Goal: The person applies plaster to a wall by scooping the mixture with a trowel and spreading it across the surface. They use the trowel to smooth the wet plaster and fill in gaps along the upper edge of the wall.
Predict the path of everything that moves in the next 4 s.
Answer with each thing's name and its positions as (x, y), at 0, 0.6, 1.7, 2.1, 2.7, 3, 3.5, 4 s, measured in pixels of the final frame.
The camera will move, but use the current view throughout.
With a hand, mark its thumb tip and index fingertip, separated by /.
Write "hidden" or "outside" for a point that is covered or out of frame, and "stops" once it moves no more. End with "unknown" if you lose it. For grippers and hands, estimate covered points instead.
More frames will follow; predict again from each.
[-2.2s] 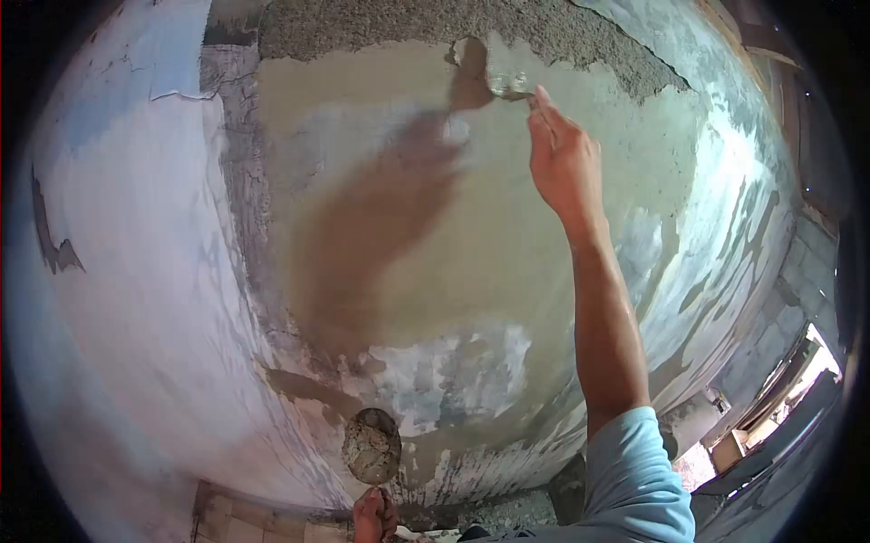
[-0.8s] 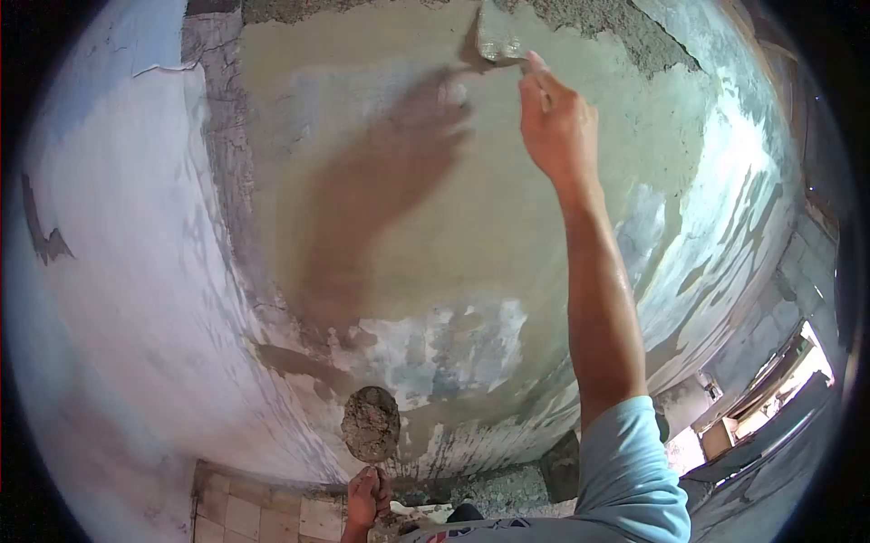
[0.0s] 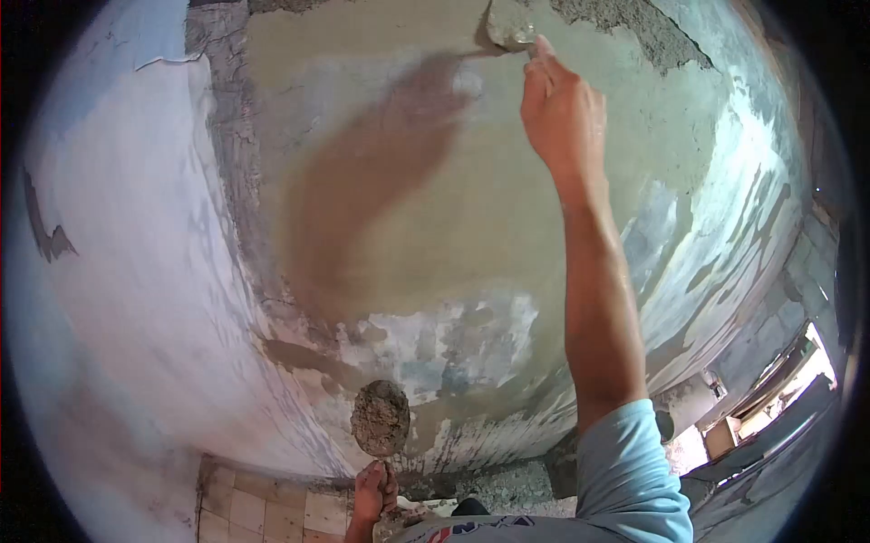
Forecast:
small pointed trowel with wooden handle: (514, 30) (363, 246) (433, 413) (521, 205) (541, 43) (539, 67) (547, 42) (505, 86)
large oval trowel loaded with plaster: (381, 422) (377, 422) (382, 427) (380, 424) (361, 435) (363, 429) (370, 430) (371, 424)
left hand: (378, 464)/(390, 473) (374, 462)/(387, 471) (375, 466)/(389, 476) (378, 467)/(389, 476) (367, 483)/(369, 495) (363, 473)/(367, 487) (371, 476)/(374, 488) (369, 465)/(382, 476)
right hand: (536, 66)/(533, 46) (418, 276)/(412, 239) (461, 432)/(436, 436) (553, 265)/(524, 233) (570, 97)/(576, 62) (563, 123)/(565, 86) (583, 83)/(585, 64) (546, 130)/(543, 102)

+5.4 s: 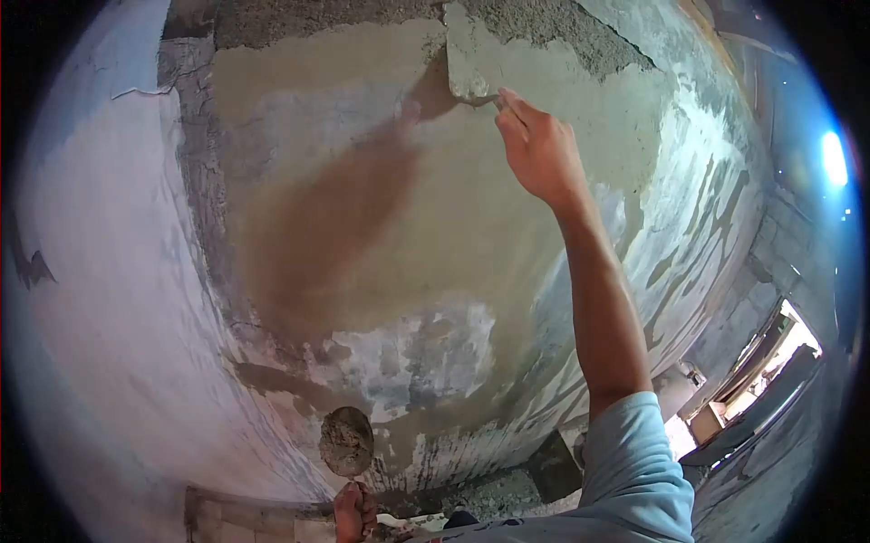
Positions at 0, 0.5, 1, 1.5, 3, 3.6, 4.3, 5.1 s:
small pointed trowel with wooden handle: (472, 81) (441, 55) (450, 65) (481, 46) (476, 52) (499, 59) (479, 56) (442, 117)
right hand: (506, 114)/(506, 92) (471, 87)/(470, 68) (484, 101)/(482, 77) (512, 82)/(506, 54) (501, 87)/(499, 65) (522, 93)/(523, 68) (502, 90)/(499, 74) (474, 155)/(469, 126)

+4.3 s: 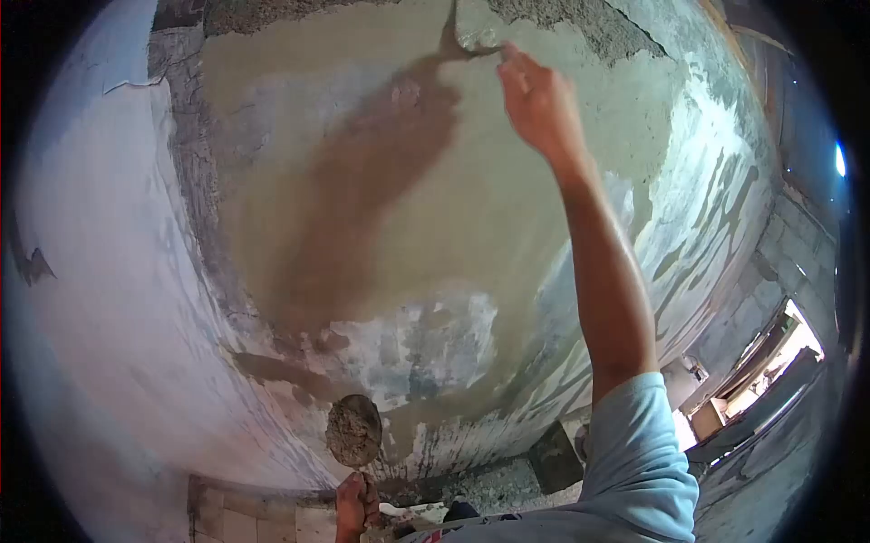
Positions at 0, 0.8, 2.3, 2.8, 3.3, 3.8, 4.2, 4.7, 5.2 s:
small pointed trowel with wooden handle: (480, 34) (440, 98) (368, 78) (389, 380) (408, 434) (398, 455) (399, 436) (473, 140) (510, 42)
large oval trowel loaded with plaster: (353, 434) (348, 432) (352, 428) (348, 429) (348, 431) (349, 433) (351, 430) (345, 432) (325, 432)
left hand: (354, 474)/(368, 482) (348, 472)/(362, 481) (354, 468)/(367, 477) (349, 470)/(362, 479) (347, 471)/(360, 480) (350, 470)/(363, 480) (356, 475)/(370, 486) (350, 475)/(360, 482) (335, 471)/(339, 489)
right hand: (504, 70)/(502, 53) (474, 139)/(469, 107) (407, 109)/(402, 89) (429, 390)/(422, 379) (441, 442)/(440, 455) (426, 469)/(408, 475) (425, 456)/(403, 457) (510, 213)/(486, 185) (534, 89)/(538, 60)

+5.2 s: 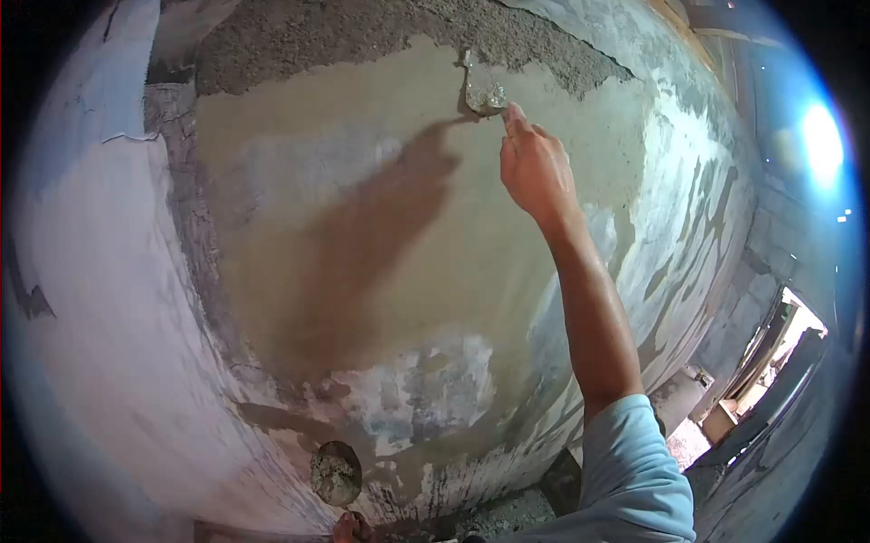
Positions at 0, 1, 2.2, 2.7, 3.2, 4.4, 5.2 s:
small pointed trowel with wooden handle: (485, 95) (459, 85) (472, 89) (537, 126) (495, 100) (460, 396) (467, 464)
large oval trowel loaded with plaster: (336, 476) (340, 466) (400, 451) (397, 462) (395, 472) (389, 483) (411, 475)
left hand: (348, 512)/(354, 529) (345, 502)/(357, 513) (405, 489)/(414, 502) (403, 499)/(415, 510) (405, 511)/(416, 520) (395, 519)/(413, 527) (415, 514)/(427, 521)
right hand: (510, 139)/(511, 110) (472, 126)/(474, 96) (493, 129)/(489, 106) (554, 164)/(556, 139) (527, 139)/(516, 120) (471, 422)/(472, 406) (489, 471)/(490, 476)

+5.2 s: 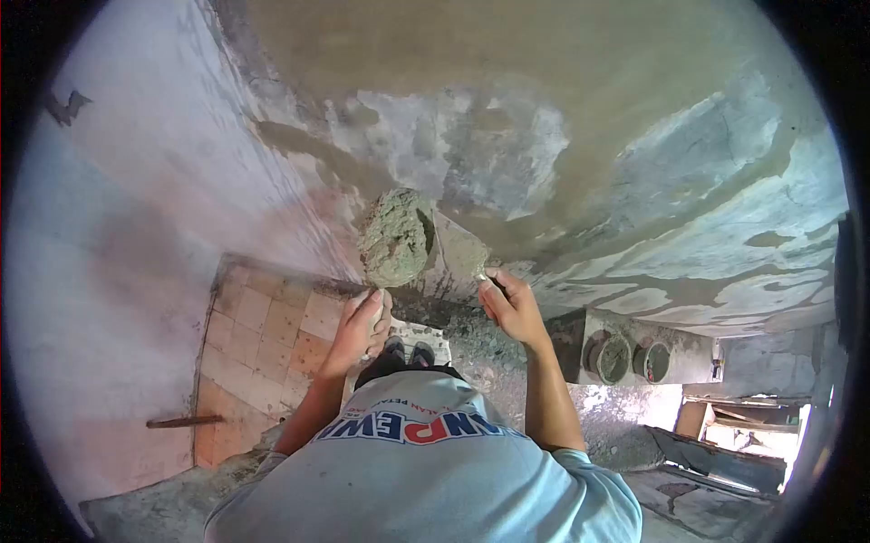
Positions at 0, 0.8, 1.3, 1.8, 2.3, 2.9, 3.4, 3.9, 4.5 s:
small pointed trowel with wooden handle: (466, 261) (439, 264) (414, 231) hidden hidden hidden hidden hidden hidden
large oval trowel loaded with plaster: (397, 243) (395, 239) (375, 213) (371, 209) (362, 210) (377, 205) (366, 200) (372, 199) (374, 208)
left hand: (377, 292)/(387, 307) (380, 288)/(388, 303) (364, 264)/(369, 286) (355, 260)/(356, 286) (348, 257)/(347, 280) (364, 253)/(363, 272) (355, 251)/(354, 271) (356, 249)/(369, 264) (357, 255)/(366, 273)
right hand: (485, 285)/(483, 292) (458, 287)/(457, 301) (441, 268)/(417, 253) (698, 9)/outside unknown

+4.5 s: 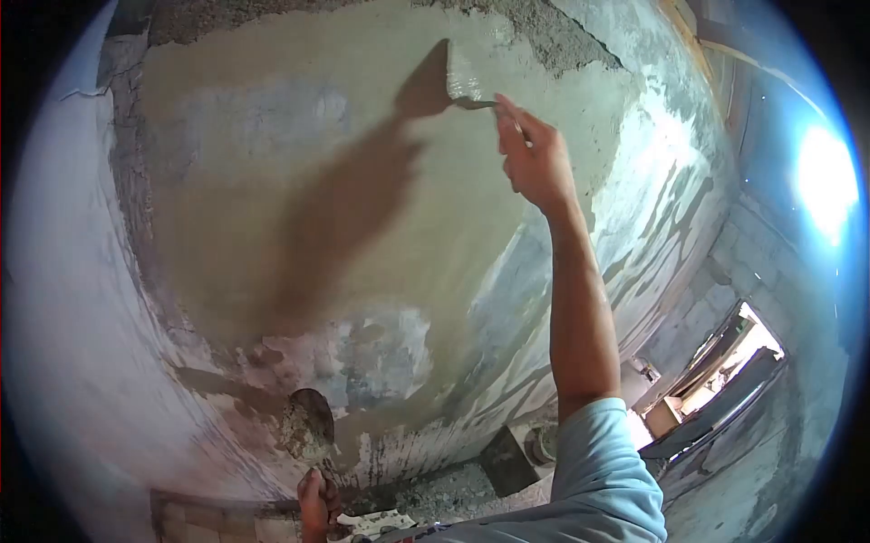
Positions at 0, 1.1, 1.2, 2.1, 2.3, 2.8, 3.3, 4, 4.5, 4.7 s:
small pointed trowel with wooden handle: (466, 84) (426, 75) (446, 67) (453, 75) (530, 98) (406, 104) (553, 140) (378, 353) (358, 432) (353, 410)
large oval trowel loaded with plaster: (309, 430) (309, 437) (310, 437) (310, 430) (314, 431) (305, 433) (313, 442) (304, 451) stops
left hand: (312, 470)/(325, 481) (314, 480)/(325, 491) (317, 475)/(330, 487) (315, 470)/(325, 482) (318, 472)/(330, 482) (314, 473)/(326, 482) (318, 483)/(329, 495) (308, 490)/(325, 499) (307, 486)/(320, 493) (301, 489)/(314, 498)
right hand: (504, 124)/(498, 107) (454, 111)/(448, 90) (473, 108)/(468, 83) (472, 116)/(472, 95) (539, 134)/(543, 116) (432, 145)/(432, 124) (553, 170)/(561, 154) (392, 395)/(374, 389) (389, 445)/(378, 435) (383, 424)/(370, 412)

